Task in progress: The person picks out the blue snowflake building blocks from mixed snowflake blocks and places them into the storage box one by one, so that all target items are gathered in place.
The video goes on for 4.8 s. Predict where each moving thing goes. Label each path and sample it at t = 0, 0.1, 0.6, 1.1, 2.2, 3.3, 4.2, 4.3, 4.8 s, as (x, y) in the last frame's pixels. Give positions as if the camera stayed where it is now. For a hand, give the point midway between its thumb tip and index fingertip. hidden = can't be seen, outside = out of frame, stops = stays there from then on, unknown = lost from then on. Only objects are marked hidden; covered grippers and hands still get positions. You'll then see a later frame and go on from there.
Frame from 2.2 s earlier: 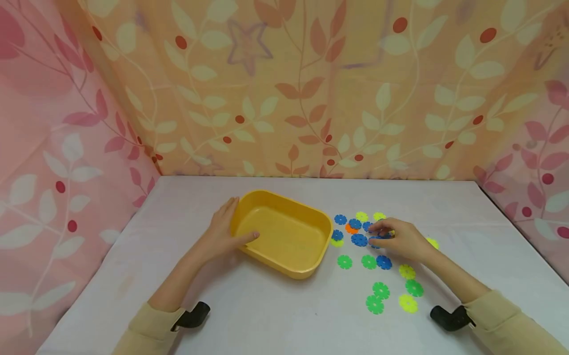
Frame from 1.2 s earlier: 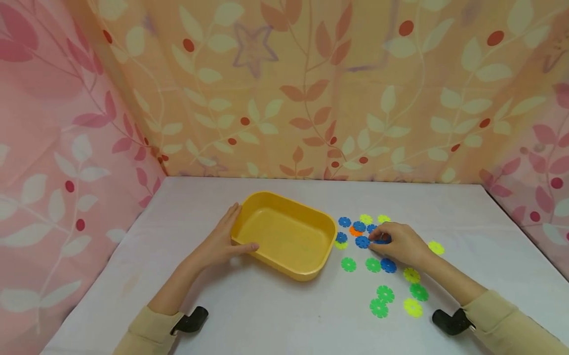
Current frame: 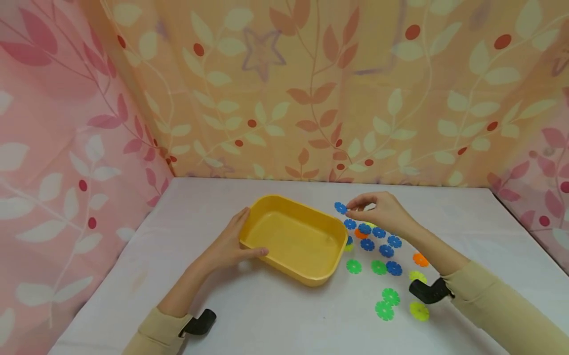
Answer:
blue snowflake block: (340, 208) (326, 203) (271, 206) (261, 227) (258, 242) stops
right hand: (346, 213) (331, 208) (277, 210) (264, 226) (260, 230) (354, 222) (375, 247) stops

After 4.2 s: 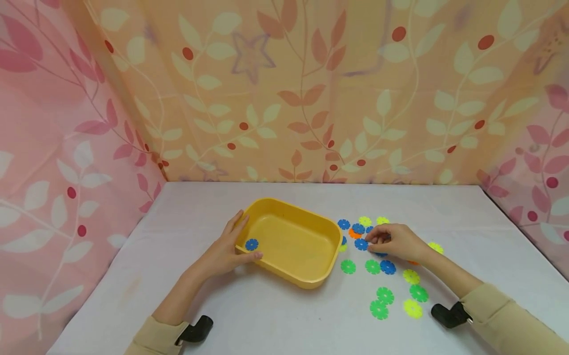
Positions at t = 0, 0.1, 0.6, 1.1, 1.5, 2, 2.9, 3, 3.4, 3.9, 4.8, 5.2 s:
blue snowflake block: (361, 245) (361, 245) (361, 244) (361, 244) (358, 232) (334, 211) (261, 205) (260, 209) (258, 229) (260, 234) stops
right hand: (368, 246) (368, 246) (367, 247) (367, 245) (366, 238) (341, 214) (265, 206) (264, 210) (261, 227) (263, 233) (262, 218) (279, 195)

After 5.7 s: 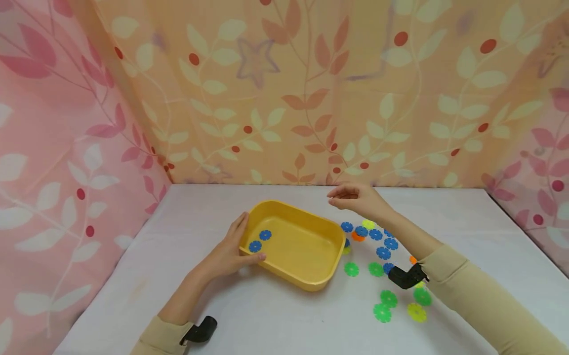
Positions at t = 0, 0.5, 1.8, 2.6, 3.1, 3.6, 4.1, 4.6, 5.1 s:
blue snowflake block: (383, 252) (383, 252) (384, 253) (378, 247) (333, 221) (282, 235) (279, 233) (277, 231) (274, 225)
right hand: (329, 200) (368, 232) (390, 257) (385, 251) (339, 226) (287, 237) (282, 235) (280, 234) (278, 227)

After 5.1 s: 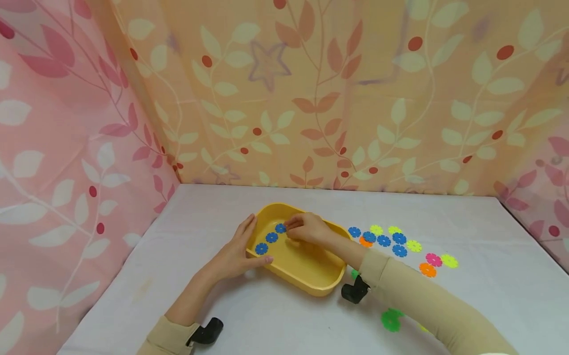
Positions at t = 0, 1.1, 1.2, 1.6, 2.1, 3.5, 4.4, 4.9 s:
blue snowflake block: (369, 237) (369, 237) (369, 237) (369, 237) (370, 237) (326, 220) (276, 257) (275, 259)
right hand: (285, 229) (381, 234) (384, 238) (380, 241) (377, 240) (333, 224) (279, 258) (279, 260)

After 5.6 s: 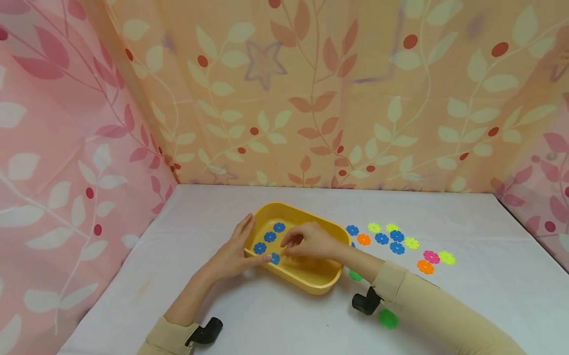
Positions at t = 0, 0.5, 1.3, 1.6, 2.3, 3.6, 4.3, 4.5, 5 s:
blue snowflake block: (352, 246) (352, 246) (352, 246) (352, 246) (354, 246) (348, 219) (291, 230) (285, 236) (283, 246)
right hand: (282, 252) (321, 234) (358, 242) (357, 246) (355, 248) (354, 224) (297, 233) (290, 238) (287, 246)

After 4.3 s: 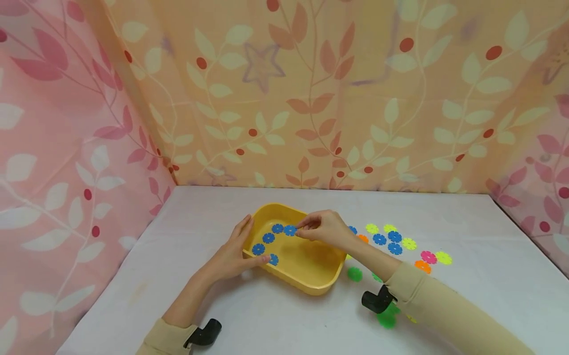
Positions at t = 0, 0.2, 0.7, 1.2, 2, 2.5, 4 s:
blue snowflake block: (290, 231) (284, 237) (282, 247) stops
right hand: (296, 233) (288, 239) (285, 247) (285, 248) (294, 238) (339, 229) (402, 276)

